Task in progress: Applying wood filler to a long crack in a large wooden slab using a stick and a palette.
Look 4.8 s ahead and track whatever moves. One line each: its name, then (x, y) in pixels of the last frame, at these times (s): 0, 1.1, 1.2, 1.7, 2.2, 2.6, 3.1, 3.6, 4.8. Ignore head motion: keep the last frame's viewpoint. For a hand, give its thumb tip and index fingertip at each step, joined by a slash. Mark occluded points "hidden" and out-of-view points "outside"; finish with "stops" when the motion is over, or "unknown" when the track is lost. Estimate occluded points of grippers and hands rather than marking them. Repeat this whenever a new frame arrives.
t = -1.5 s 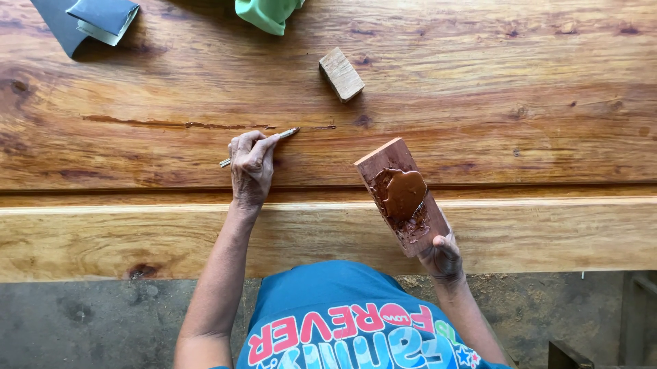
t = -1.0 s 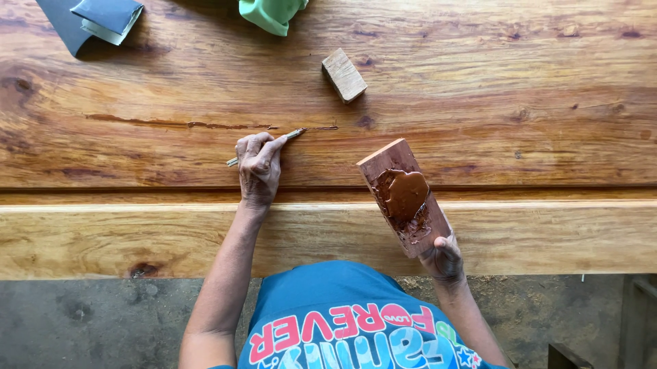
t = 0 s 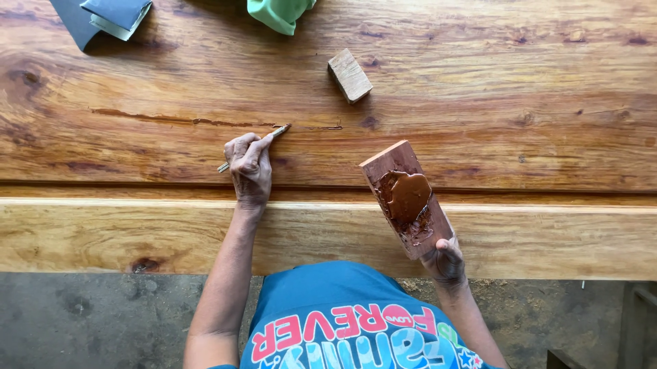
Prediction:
thin wooden applicator stick: (255, 148) (245, 157) (246, 158) (260, 160) (255, 161) (267, 160) (266, 160) (253, 164) (268, 161)
left hand: (270, 140)/(274, 138) (253, 146)/(258, 138) (253, 148)/(259, 138) (265, 153)/(273, 141) (259, 153)/(266, 140) (272, 153)/(281, 140) (270, 152)/(279, 139) (258, 155)/(263, 142) (274, 152)/(283, 141)
right hand: (435, 235)/(426, 187) (433, 236)/(429, 200) stops

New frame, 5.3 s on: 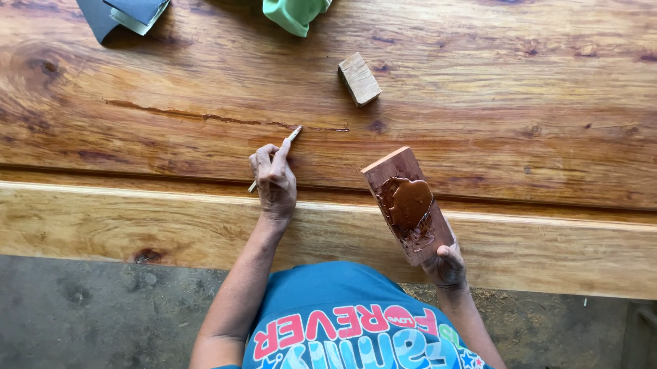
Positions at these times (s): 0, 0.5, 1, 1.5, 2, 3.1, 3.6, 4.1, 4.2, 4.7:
thin wooden applicator stick: (276, 158) (282, 159) (281, 151) (277, 151) (280, 152) (273, 153) (263, 154) (317, 155) stops
left hand: (282, 151)/(292, 139) (288, 153)/(298, 142) (291, 147)/(288, 144) (288, 145)/(285, 147) (291, 145)/(289, 147) (285, 144)/(282, 146) (277, 144)/(274, 146) (330, 148)/(327, 150) (331, 147)/(327, 149) (335, 146)/(332, 148)

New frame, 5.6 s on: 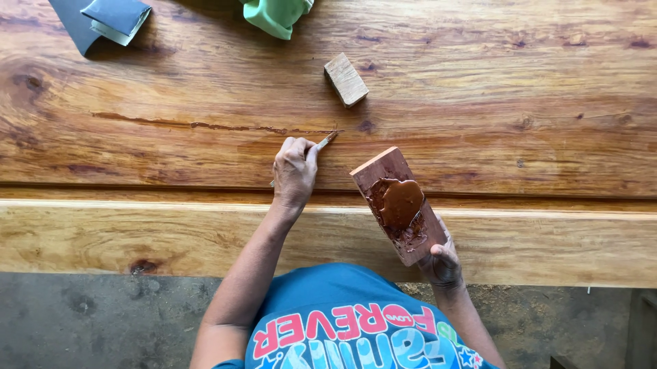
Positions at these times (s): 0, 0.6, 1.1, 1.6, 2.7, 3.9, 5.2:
thin wooden applicator stick: (306, 157) (298, 157) (297, 158) (295, 157) (282, 159) (287, 159) (277, 158)
left hand: (318, 147)/(315, 151) (311, 148)/(308, 151) (309, 148)/(307, 151) (306, 147)/(304, 150) (293, 149)/(292, 152) (298, 148)/(296, 152) (287, 146)/(285, 151)

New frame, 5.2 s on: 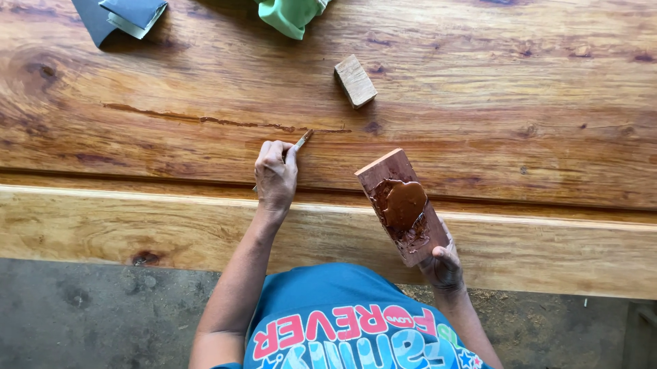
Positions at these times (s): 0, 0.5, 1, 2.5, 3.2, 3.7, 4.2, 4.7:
thin wooden applicator stick: (285, 158) (253, 185) (281, 212) (266, 223) (239, 211) (241, 219) (240, 220) (260, 211)
wooden palette board with brown filler: (402, 207) (406, 204) (389, 172) (341, 160) (336, 138) (310, 172) (341, 162) (334, 169)
left hand: (296, 147)/(294, 152) (254, 176)/(255, 175) (289, 211)/(290, 201) (266, 224)/(269, 213) (250, 210)/(249, 203) (252, 212)/(253, 204) (244, 217)/(244, 205) (267, 208)/(269, 202)
right hand: (433, 244)/(432, 209) (433, 251)/(425, 206) (422, 215)/(420, 181) (390, 196)/(373, 168) (392, 172)/(385, 173) (359, 202)/(350, 181) (388, 199)/(379, 175) (383, 203)/(372, 179)

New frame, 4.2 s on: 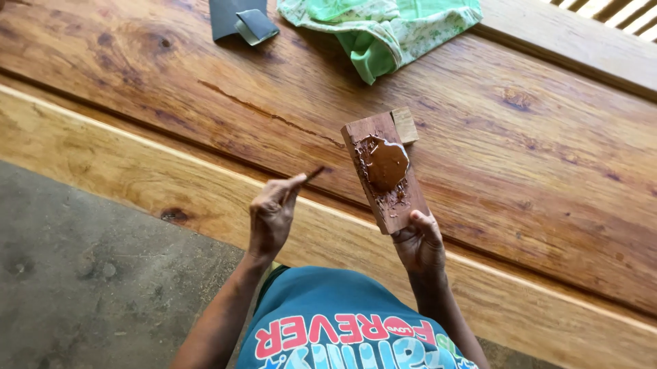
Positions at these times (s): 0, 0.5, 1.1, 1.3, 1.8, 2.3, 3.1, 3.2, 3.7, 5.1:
thin wooden applicator stick: (296, 184) (326, 176) (334, 181) (332, 180) (332, 179) (332, 178) (132, 285) (119, 309) outside (242, 136)
wooden palette board with brown filler: (385, 172) (377, 177) (387, 184) (386, 183) (398, 176) (394, 184) (387, 182) (385, 188) (406, 194) (422, 214)
left hand: (300, 184)/(304, 174) (329, 177)/(339, 169) (340, 181)/(349, 173) (342, 180)/(353, 174) (337, 188)/(329, 168) (361, 185)/(358, 180) (167, 279)/(158, 280) (149, 308)/(140, 311) (88, 363)/outside (246, 131)/(246, 122)
right hand: (413, 211)/(410, 192) (407, 214)/(402, 193) (412, 225)/(410, 202) (412, 224)/(409, 201) (424, 218)/(423, 194) (423, 226)/(421, 199) (425, 217)/(411, 204) (421, 221)/(411, 214) (440, 239)/(425, 206) (435, 255)/(434, 231)

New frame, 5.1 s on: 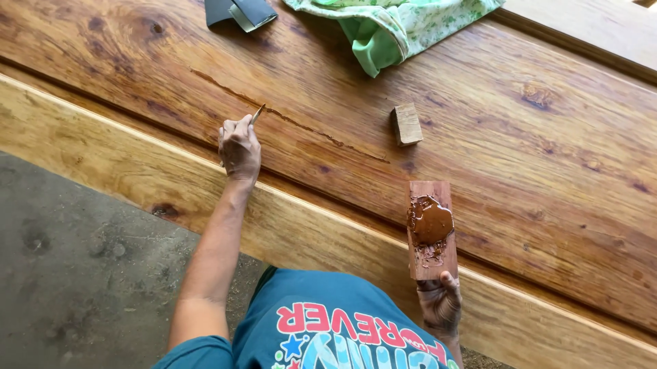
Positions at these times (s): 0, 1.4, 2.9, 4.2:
thin wooden applicator stick: (244, 132) (295, 142) (384, 186) (376, 189)
wooden palette board with brown filler: (432, 230) (434, 236) (450, 256) (442, 258)
left hand: (249, 127)/(249, 117) (310, 142)/(315, 133) (392, 184)/(405, 177) (385, 193)/(392, 173)
right hand: (443, 277)/(443, 246) (445, 284)/(443, 257) (459, 298)/(465, 283) (453, 304)/(456, 278)

